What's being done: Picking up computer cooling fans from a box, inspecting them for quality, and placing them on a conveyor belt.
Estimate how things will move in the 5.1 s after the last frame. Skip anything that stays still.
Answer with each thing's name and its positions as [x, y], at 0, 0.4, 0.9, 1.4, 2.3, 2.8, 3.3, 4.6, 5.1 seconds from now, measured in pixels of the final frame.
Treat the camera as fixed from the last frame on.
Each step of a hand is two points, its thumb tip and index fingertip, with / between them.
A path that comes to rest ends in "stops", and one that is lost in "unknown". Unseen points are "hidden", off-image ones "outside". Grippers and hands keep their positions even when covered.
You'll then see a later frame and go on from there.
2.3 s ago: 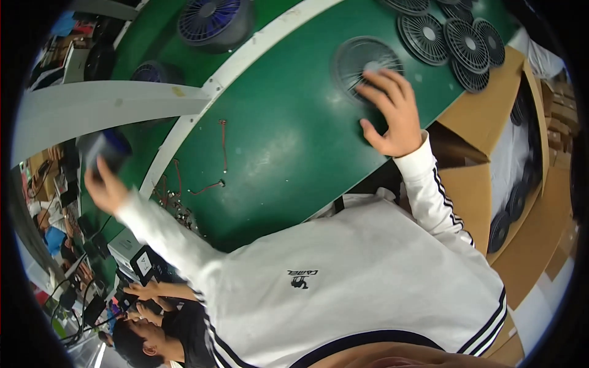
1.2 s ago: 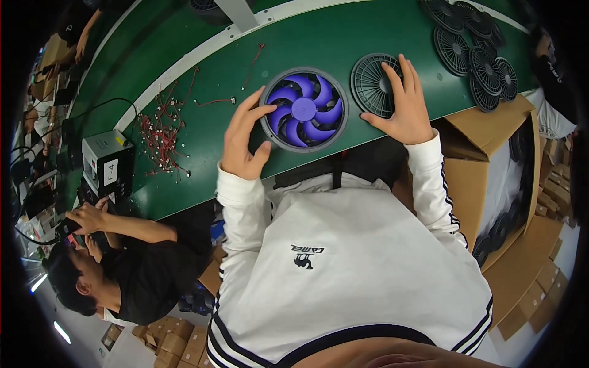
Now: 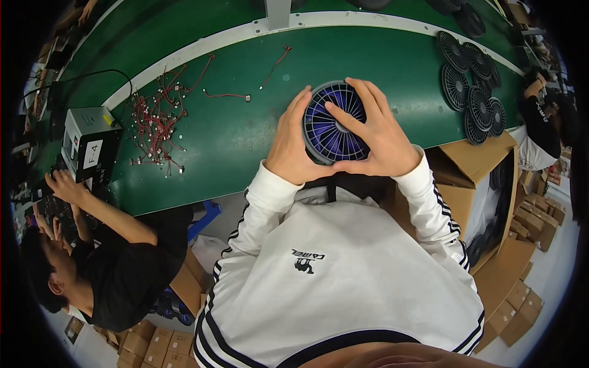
gray fan with purple blades: [338, 123] [335, 114] [205, 12] hidden hidden hidden hidden outside hidden
round gray fan grille: [341, 121] [336, 113] [199, 6] hidden hidden hidden hidden outside hidden
round gray fan grille: hidden hidden [442, 90] [425, 89] [415, 91] [409, 92] hidden [406, 94] [404, 95]
left hand: [339, 160]/[306, 92] [342, 150]/[319, 95] [189, 25]/[152, 27] [320, 181]/[319, 177] [315, 182]/[313, 168] [307, 116]/[305, 108] [291, 129]/[290, 124] [91, 257]/[85, 240] [307, 172]/[292, 158]
right hand: [335, 162]/[332, 105] [323, 141]/[348, 95] [415, 102]/[436, 93] [402, 116]/[417, 102] [413, 101]/[424, 94] [416, 95]/[428, 89] [418, 96]/[427, 89] [408, 100]/[423, 93] [415, 95]/[428, 90]

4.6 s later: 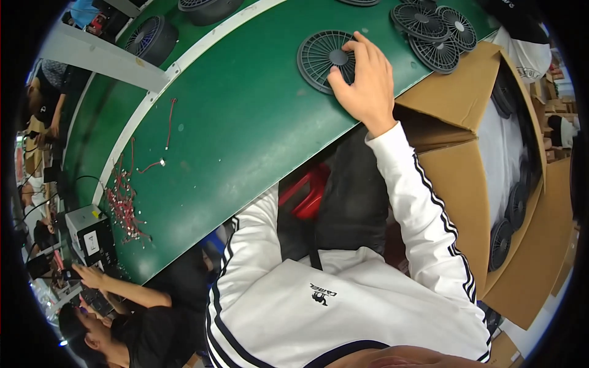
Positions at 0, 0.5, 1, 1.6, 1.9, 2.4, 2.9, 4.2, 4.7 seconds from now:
gray fan with purple blades: hidden [293, 194] [195, 182] [181, 185] [182, 189] [174, 197] [165, 197] [99, 113] [129, 85]
round gray fan grille: [331, 61] [326, 66] [334, 63] [311, 80] [293, 67] [169, 200] [160, 199] [92, 114] [121, 81]
round gray fan grille: hidden hidden hidden hidden hidden hidden hidden [395, 14] [361, 65]
left hand: [126, 328]/[119, 315] [281, 200]/[265, 191] [225, 190]/[194, 172] [181, 188]/[168, 173] [182, 182]/[159, 159] [236, 198]/[149, 168] [241, 194]/[157, 159] [103, 110]/[86, 124] [311, 167]/[309, 168]
right hand: [338, 67]/[350, 47] [337, 55]/[351, 38] [339, 63]/[351, 45] [321, 106]/[317, 52] [298, 104]/[277, 38] [224, 199]/[167, 161] [204, 199]/[151, 179] [346, 23]/[366, 8] [352, 63]/[370, 42]

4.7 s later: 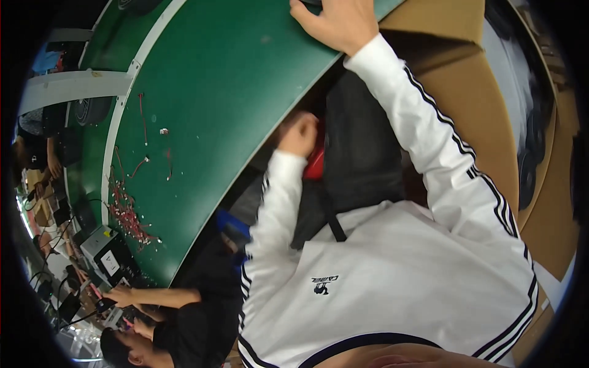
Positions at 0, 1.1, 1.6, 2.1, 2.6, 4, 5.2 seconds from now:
gray fan with purple blades: hidden hidden [261, 198] [211, 134] [203, 141] [96, 108] [96, 108]
round gray fan grille: [313, 3] [277, 30] [239, 74] [197, 79] [177, 169] hidden hidden
left hand: [304, 125]/[303, 126] [247, 146]/[242, 145] [222, 224]/[198, 191] [249, 173]/[163, 165] [260, 150]/[168, 144] [122, 195]/[115, 182] [270, 167]/[263, 161]
right hand: [302, 4]/outside [295, 33]/outside [277, 92]/[241, 27] [246, 99]/[210, 24] [229, 160]/[179, 107] [285, 43]/[292, 12] [292, 23]/outside

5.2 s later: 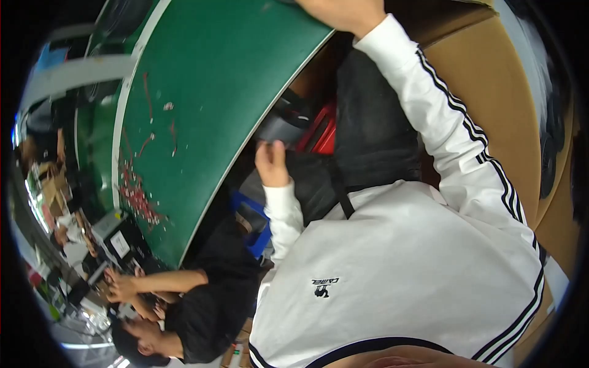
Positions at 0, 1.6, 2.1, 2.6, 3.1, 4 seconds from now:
gray fan with purple blades: [285, 122] [215, 90] [224, 74] [219, 72] [234, 76] [223, 94]
round gray fan grille: hidden [297, 9] [237, 12] [178, 98] [192, 101] [182, 118]
left hand: [280, 139]/[273, 134] [238, 143]/[219, 137] [265, 117]/[215, 110] [269, 107]/[169, 116] [264, 118]/[160, 115] [251, 137]/[174, 120]
right hand: outside [304, 38]/outside [254, 51]/outside [213, 123]/[170, 69] [233, 119]/[176, 77] outside

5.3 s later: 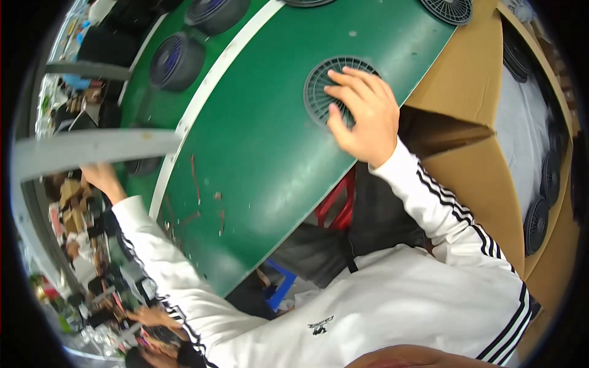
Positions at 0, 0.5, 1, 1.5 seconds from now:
gray fan with purple blades: hidden [224, 197] [247, 191] [246, 185]
round gray fan grille: [342, 92] [314, 112] [319, 106] [331, 129]
left hand: [99, 142]/[89, 149] [207, 237]/[204, 218] [247, 228]/[223, 218] [284, 209]/[236, 205]
right hand: [341, 110]/[334, 92] [328, 118]/[315, 99] [340, 107]/[332, 82] [341, 130]/[323, 101]

